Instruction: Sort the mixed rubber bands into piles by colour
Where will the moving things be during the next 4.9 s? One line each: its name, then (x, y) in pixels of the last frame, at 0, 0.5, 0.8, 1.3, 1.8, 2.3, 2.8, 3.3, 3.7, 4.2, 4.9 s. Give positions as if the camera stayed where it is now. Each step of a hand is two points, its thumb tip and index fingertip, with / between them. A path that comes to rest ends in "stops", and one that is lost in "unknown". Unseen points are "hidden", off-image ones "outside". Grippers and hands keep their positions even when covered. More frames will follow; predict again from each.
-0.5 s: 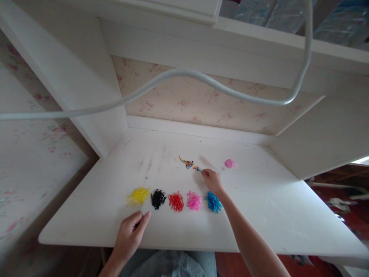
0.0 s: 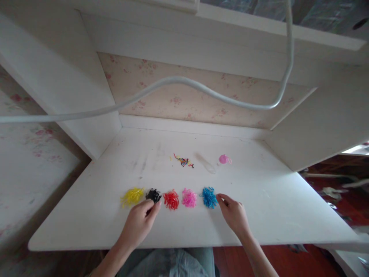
blue rubber band: hidden (194, 168) (196, 167) (212, 190) hidden hidden hidden hidden hidden hidden hidden
left hand: (159, 205)/(152, 218) (194, 170)/(191, 170) (196, 166)/(194, 167) (212, 188)/(209, 191) (172, 206)/(174, 203) (155, 214)/(156, 209) (155, 214)/(156, 211) (155, 214)/(156, 211) (155, 214)/(157, 211) (154, 218)/(156, 215) (153, 217)/(155, 216)
right hand: (219, 196)/(216, 197) (227, 199)/(223, 199) (228, 197)/(223, 197) (228, 198)/(223, 198) (213, 188)/(210, 189) (217, 193)/(214, 193) (213, 192)/(210, 190) (213, 190)/(210, 191) (210, 187)/(208, 187) (160, 192)/(161, 198) (188, 160)/(186, 160)

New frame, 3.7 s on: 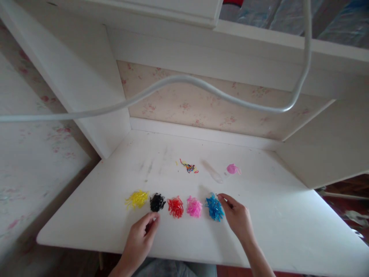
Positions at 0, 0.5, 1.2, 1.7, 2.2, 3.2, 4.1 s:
black rubber band: hidden hidden (192, 166) (196, 167) (158, 197) hidden hidden
left hand: (160, 221)/(161, 218) (158, 225)/(160, 222) (157, 223)/(159, 222) (158, 225)/(161, 222) (159, 225)/(161, 223) (189, 165)/(189, 166) (187, 164)/(187, 165)
right hand: (218, 198)/(215, 197) (166, 198)/(165, 204) (195, 167)/(193, 166) (198, 166)/(198, 167) (164, 196)/(164, 203) (239, 217)/(233, 224) (239, 216)/(232, 224)

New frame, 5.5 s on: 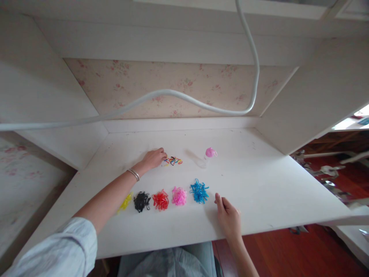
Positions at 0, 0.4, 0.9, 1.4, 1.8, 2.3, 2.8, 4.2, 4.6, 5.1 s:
blue rubber band: (165, 160) (164, 160) (165, 155) (198, 185) hidden hidden hidden hidden hidden hidden
left hand: (165, 158)/(166, 160) (164, 158)/(165, 159) (163, 153)/(163, 156) (198, 184)/(195, 187) (173, 175)/(174, 180) (117, 221)/(115, 240) (125, 218)/(122, 235) (158, 192)/(159, 197) (173, 162)/(173, 162) (172, 159)/(172, 161)
right hand: (218, 196)/(214, 204) (218, 196)/(214, 205) (217, 196)/(214, 205) (217, 196)/(214, 206) (217, 195)/(213, 204) (180, 169)/(180, 170) unknown

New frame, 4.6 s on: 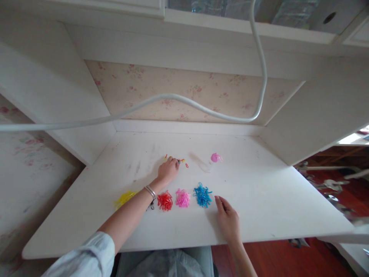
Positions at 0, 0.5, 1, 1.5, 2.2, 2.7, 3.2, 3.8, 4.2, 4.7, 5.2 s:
blue rubber band: hidden hidden (176, 165) (178, 168) (178, 170) (179, 171) (185, 174) hidden hidden hidden hidden
blue rubber band: hidden hidden hidden hidden hidden hidden hidden (179, 169) (179, 169) (179, 171) (206, 193)
left hand: (179, 164)/(178, 164) (178, 161)/(177, 163) (176, 163)/(179, 163) (176, 168)/(177, 169) (176, 170)/(178, 167) (178, 169)/(179, 169) (186, 171)/(186, 173) (183, 181)/(184, 187) (140, 218)/(142, 222) (140, 216)/(140, 224) (155, 205)/(154, 214)
right hand: (217, 198)/(214, 198) (218, 198)/(214, 197) (217, 198)/(214, 198) (217, 198)/(213, 198) (217, 198)/(213, 198) (217, 198)/(213, 198) (217, 198)/(213, 199) (213, 194)/(209, 196) (182, 175)/(183, 172) (184, 172)/(183, 175) (207, 195)/(205, 194)

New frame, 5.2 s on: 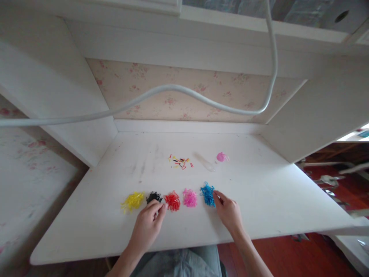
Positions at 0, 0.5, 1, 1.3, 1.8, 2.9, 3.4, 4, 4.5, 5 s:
red rubber band: (183, 167) (185, 168) (180, 169) (170, 195) hidden hidden hidden hidden hidden hidden
red rubber band: (191, 165) (191, 165) (191, 165) (191, 165) (191, 165) (191, 165) (191, 166) (179, 196) hidden hidden
left hand: (165, 207)/(164, 216) (186, 170)/(183, 170) (181, 171)/(180, 173) (170, 193)/(169, 196) (164, 205)/(164, 205) (162, 206)/(164, 203) (150, 218)/(152, 212) (152, 217)/(155, 213) (155, 214)/(159, 212) (174, 175)/(175, 175)
right hand: (215, 194)/(212, 194) (222, 199)/(218, 196) (221, 198)/(217, 196) (219, 199)/(216, 197) (218, 199)/(215, 197) (217, 196)/(214, 195) (191, 169)/(193, 166) (182, 190)/(179, 192) (186, 198)/(184, 201) (221, 207)/(219, 205)

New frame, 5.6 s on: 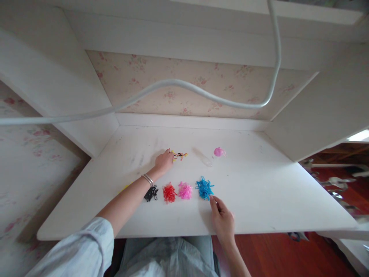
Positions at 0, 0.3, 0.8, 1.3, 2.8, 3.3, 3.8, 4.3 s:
yellow rubber band: hidden (170, 161) (170, 161) (170, 161) (170, 161) (169, 159) (163, 161) (131, 189)
left hand: (173, 157)/(173, 158) (171, 156)/(171, 157) (166, 190)/(165, 193) (150, 199)/(152, 195) (145, 187)/(148, 186) (168, 160)/(169, 162) (163, 160)/(162, 161) (129, 190)/(132, 189)
right hand: (212, 199)/(210, 198) (212, 199)/(210, 198) (191, 178)/(190, 179) (182, 159)/(184, 161) (197, 187)/(195, 189) (213, 196)/(212, 196) (215, 196)/(214, 196) (207, 185)/(206, 184)

